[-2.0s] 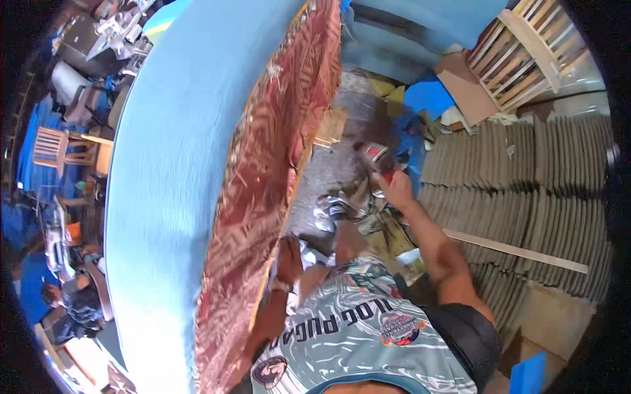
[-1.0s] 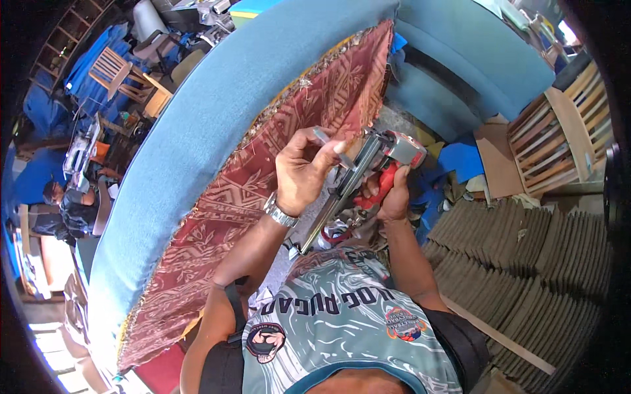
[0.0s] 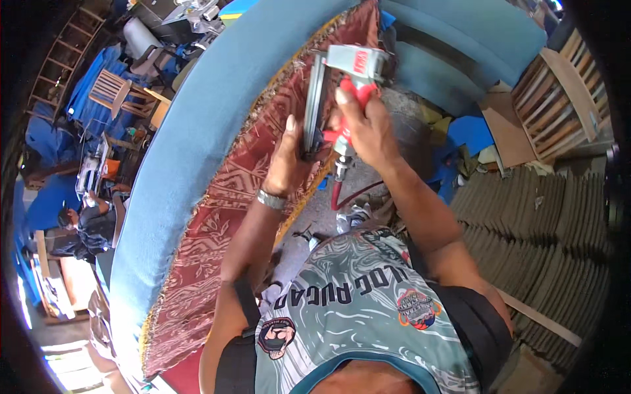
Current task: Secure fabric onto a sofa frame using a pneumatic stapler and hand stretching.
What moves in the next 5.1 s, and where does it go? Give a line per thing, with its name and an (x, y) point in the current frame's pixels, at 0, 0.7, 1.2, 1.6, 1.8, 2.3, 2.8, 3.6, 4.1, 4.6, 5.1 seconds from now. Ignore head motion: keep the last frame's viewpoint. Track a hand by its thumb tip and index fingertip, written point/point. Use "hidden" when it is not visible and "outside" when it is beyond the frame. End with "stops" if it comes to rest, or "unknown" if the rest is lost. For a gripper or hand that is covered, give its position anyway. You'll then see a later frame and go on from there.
red and silver pneumatic stapler with air hose: (347, 91) (348, 99) (340, 103) (336, 100) (348, 93) (353, 92) (357, 101) (381, 151) (359, 183) (372, 227) (364, 223)
blue sofa backrest fabric: (195, 133) (195, 133) (195, 133) (195, 133) (195, 133) (195, 133) (195, 133) (195, 133) (195, 133) (195, 133) (205, 188)
left hand: (286, 120)/(322, 121) (338, 121)/(342, 135) (331, 127)/(343, 139) (331, 120)/(348, 132) (338, 114)/(347, 118) (342, 113)/(358, 111) (347, 126)/(362, 129) (363, 174)/(362, 172) (114, 200)/(115, 191) (161, 141)/(182, 134) (171, 130)/(186, 123)
right hand: (341, 94)/(339, 99) (333, 110)/(345, 99) (326, 119)/(336, 107) (367, 117)/(357, 112) (365, 154)/(371, 140) (363, 163)/(368, 151) (355, 175)/(361, 153) (378, 178)/(374, 177) (362, 209)/(369, 205) (357, 252)/(370, 245) (352, 251)/(367, 241)

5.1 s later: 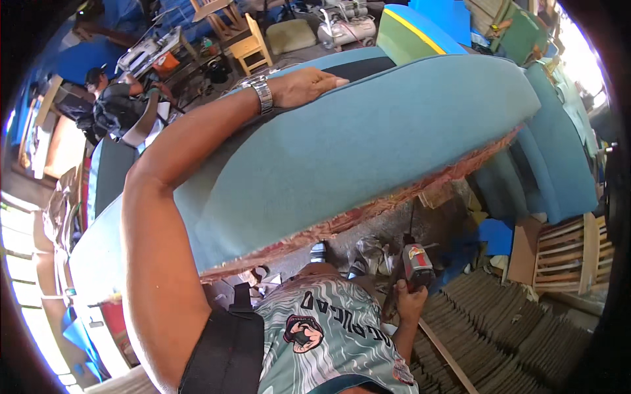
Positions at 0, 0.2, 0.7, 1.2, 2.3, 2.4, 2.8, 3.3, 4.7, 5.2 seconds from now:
red and silver pneumatic stapler with air hose: (416, 264) (411, 261) (412, 250) (407, 254) (372, 231) (372, 229) (377, 213) (380, 227) (365, 248) (415, 281)
blue sofa backrest fabric: (320, 158) (318, 141) (331, 137) (349, 136) (339, 133) (337, 130) (300, 126) (319, 136) (308, 142) (341, 130)
left hand: (345, 83)/(347, 85) (335, 87)/(335, 77) (337, 124)/(343, 86) (353, 175)/(368, 134) (335, 181)/(378, 128) (333, 180)/(372, 127) (300, 74)/(303, 64) (326, 160)/(332, 111) (293, 169)/(294, 124) (278, 166)/(280, 129)
right hand: (399, 282)/(406, 279) (395, 281)/(403, 276) (401, 276)/(412, 266) (382, 278)/(395, 254) (355, 250)/(365, 221) (354, 245)/(364, 221) (356, 235)/(366, 219) (355, 257)/(372, 228) (348, 264)/(356, 238) (405, 289)/(414, 290)

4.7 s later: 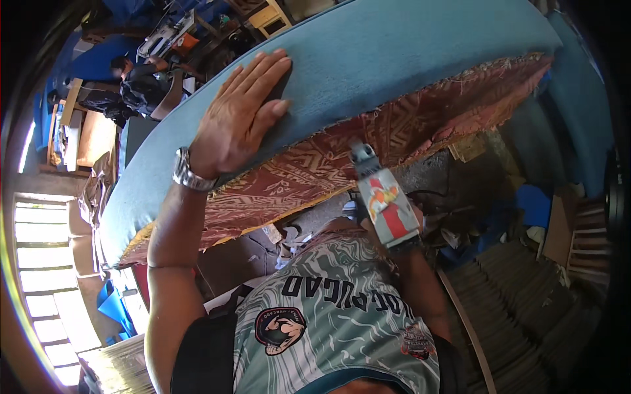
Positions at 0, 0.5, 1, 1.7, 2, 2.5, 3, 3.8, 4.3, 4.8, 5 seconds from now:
red and silver pneumatic stapler with air hose: (385, 202) (448, 250) (476, 226) (481, 240) (482, 242) (478, 238) (466, 225) (456, 183) (469, 161) (490, 185) (494, 188)
blue sofa backrest fabric: (306, 79) (342, 63) stops
left hand: (282, 103)/(283, 59) (268, 104)/(270, 68) (450, 209)/(447, 184) (464, 229)/(451, 220) (466, 231)/(451, 224) (463, 231)/(445, 225) (449, 217)/(431, 215) (430, 212)/(430, 211) (447, 181)/(449, 180) (475, 187)/(472, 190) (476, 189)/(471, 190)
right hand: (364, 220)/(375, 189) (437, 258)/(447, 260) (486, 226)/(474, 217) (494, 241)/(481, 228) (493, 241)/(478, 236) (490, 240)/(472, 237) (478, 225)/(462, 223) (457, 175)/(457, 180) (467, 152)/(464, 158) (495, 183)/(487, 184) (500, 183)/(494, 187)

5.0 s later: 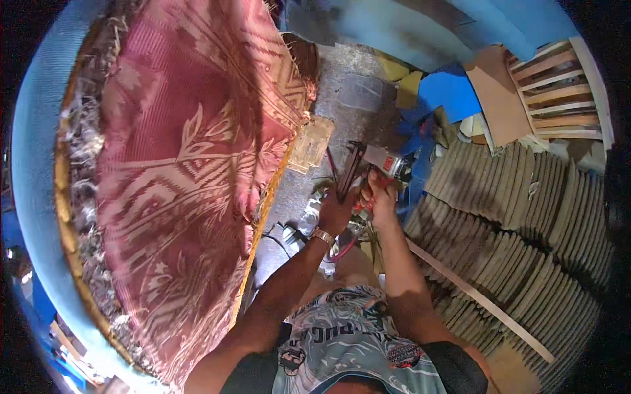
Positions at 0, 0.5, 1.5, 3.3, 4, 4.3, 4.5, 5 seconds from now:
red and silver pneumatic stapler with air hose: (373, 171) (365, 177) (344, 135) (308, 393) (297, 365) (253, 376) (236, 386) (216, 380)
blue sofa backrest fabric: (37, 167) (37, 167) (37, 167) (37, 167) (135, 275) (129, 311) (127, 329) (137, 336)
left hand: (351, 190)/(348, 191) (342, 205)/(337, 200) (314, 174)/(317, 163) outside (101, 345)/(92, 314) (147, 383)/(112, 360) (166, 388)/(130, 376) (169, 381)/(134, 381)
right hand: (373, 171)/(369, 179) (380, 177)/(362, 188) (334, 169)/(339, 162) outside/(284, 364) (297, 372)/(298, 365) (262, 381)/(251, 376) (242, 386)/(223, 389) (224, 383)/(205, 381)

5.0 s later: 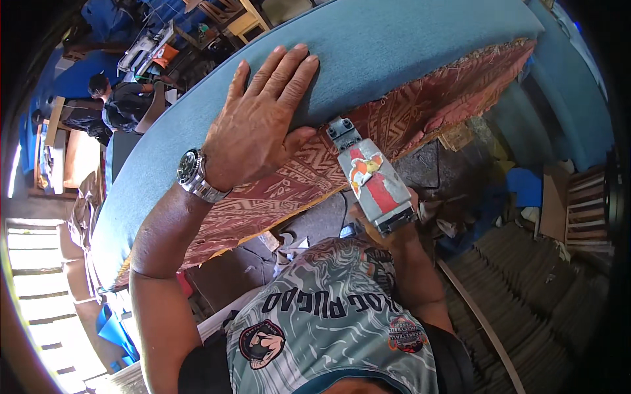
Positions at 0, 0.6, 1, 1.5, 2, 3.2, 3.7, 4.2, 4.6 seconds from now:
red and silver pneumatic stapler with air hose: (372, 179) (360, 184) (371, 192) (412, 217) (443, 187) (449, 154) hidden hidden hidden
blue sofa backrest fabric: (296, 84) (297, 81) (280, 89) (280, 89) (280, 89) (280, 89) (280, 89) (280, 89) (374, 51)
left hand: (308, 128)/(312, 59) (297, 140)/(314, 58) (180, 105)/(173, 48) (280, 208)/(248, 132) (296, 78)/(261, 44) (236, 105)/(219, 107) (491, 124)/(450, 65) (153, 205)/(136, 205) (290, 83)/(269, 49)
right hand: (344, 206)/(362, 168) (335, 209)/(347, 185) (353, 216)/(362, 202) (406, 232)/(418, 222) (444, 207)/(446, 199) (458, 155)/(454, 141) (450, 142)/(446, 137) (481, 93)/(470, 88) (494, 79)/(478, 63)

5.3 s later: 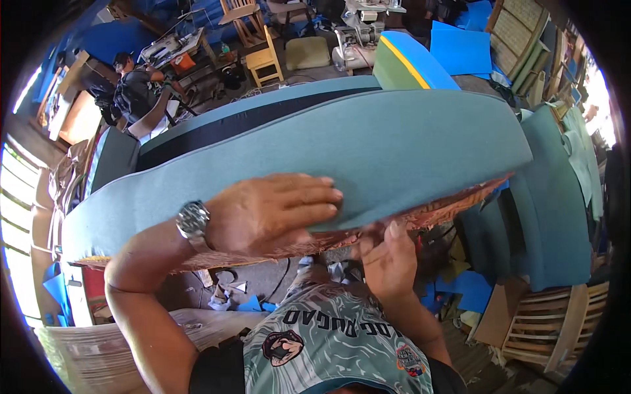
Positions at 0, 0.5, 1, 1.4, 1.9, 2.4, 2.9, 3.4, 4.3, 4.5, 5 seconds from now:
blue sofa backrest fabric: (306, 163) (332, 213) (341, 221) (341, 248) (342, 232) (349, 228) (325, 226) (302, 186) (331, 209) (318, 207) (326, 172)
left hand: (303, 232)/(326, 204) (303, 113)/(310, 122) (318, 151)/(317, 160) (365, 135)/(369, 151) (401, 112)/(415, 101) (409, 157)/(434, 143) (399, 176)/(428, 140) (402, 230)/(421, 208) (388, 106)/(400, 113) (390, 142)/(412, 113) (399, 218)/(429, 203)
right hand: (390, 232)/(380, 224) (394, 216)/(383, 225) (370, 237)/(369, 230) (354, 264)/(359, 252) (362, 260)/(373, 235) (403, 245)/(401, 242) (412, 239)/(407, 239) (370, 242)/(365, 222) (350, 249)/(359, 232) (356, 247)/(357, 238) (390, 223)/(369, 243)

